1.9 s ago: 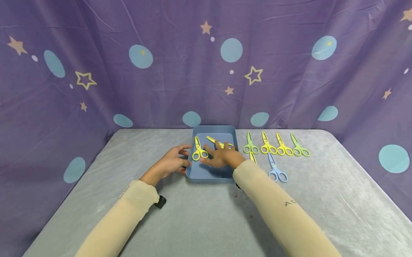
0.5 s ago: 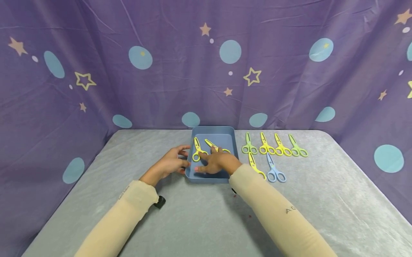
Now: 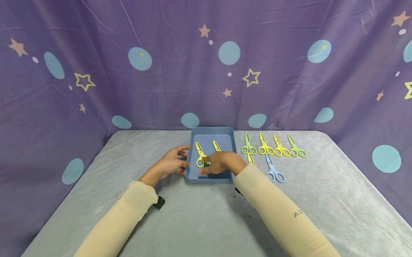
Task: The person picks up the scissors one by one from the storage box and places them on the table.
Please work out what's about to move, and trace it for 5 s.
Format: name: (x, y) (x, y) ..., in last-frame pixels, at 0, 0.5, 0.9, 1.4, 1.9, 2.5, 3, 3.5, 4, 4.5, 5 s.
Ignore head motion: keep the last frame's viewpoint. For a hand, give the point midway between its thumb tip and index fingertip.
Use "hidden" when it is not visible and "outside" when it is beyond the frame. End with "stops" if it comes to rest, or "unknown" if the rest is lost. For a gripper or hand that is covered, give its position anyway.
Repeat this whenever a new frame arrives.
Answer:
yellow scissors: (202, 156) (201, 156) (199, 155) (200, 154) (200, 153) (201, 152) (202, 150) (204, 146) (211, 143) (223, 140) (244, 141)
right hand: (196, 166) (195, 162) (192, 162) (192, 164) (192, 166) (192, 166) (193, 165) (194, 161) (201, 157) (212, 155) (234, 157)

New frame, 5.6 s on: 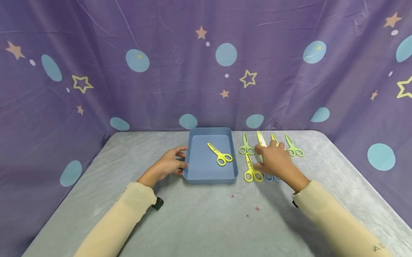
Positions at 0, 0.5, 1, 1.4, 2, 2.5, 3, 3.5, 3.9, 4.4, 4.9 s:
yellow scissors: (263, 144) (278, 148) (284, 157) (285, 163) (285, 164) (285, 166) (286, 169) (289, 172) stops
right hand: (254, 159) (267, 166) (276, 174) (278, 179) (278, 179) (279, 180) (276, 175) (259, 159) (242, 148) (228, 146) (213, 148)

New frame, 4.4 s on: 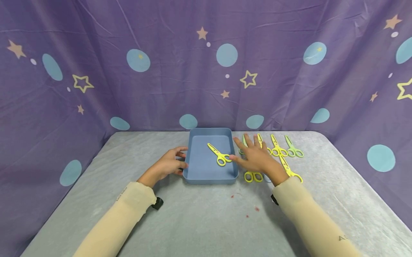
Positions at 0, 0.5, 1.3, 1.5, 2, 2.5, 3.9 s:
yellow scissors: (220, 155) (220, 155) (220, 155) (220, 155) (216, 151) (211, 152) (212, 152)
right hand: (228, 147) (213, 148) (198, 151) (197, 152) (201, 156) (196, 157) (206, 164)

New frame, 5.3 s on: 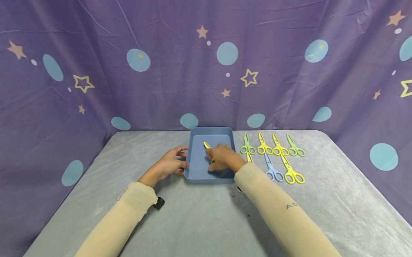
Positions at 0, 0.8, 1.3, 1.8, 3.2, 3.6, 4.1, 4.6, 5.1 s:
yellow scissors: (212, 152) (214, 147) (221, 142) (237, 140) (280, 146) (289, 151) (301, 160) (305, 165) (305, 167)
right hand: (206, 165) (207, 161) (214, 156) (229, 154) (272, 162) (281, 167) (293, 172) (296, 177) (298, 179)

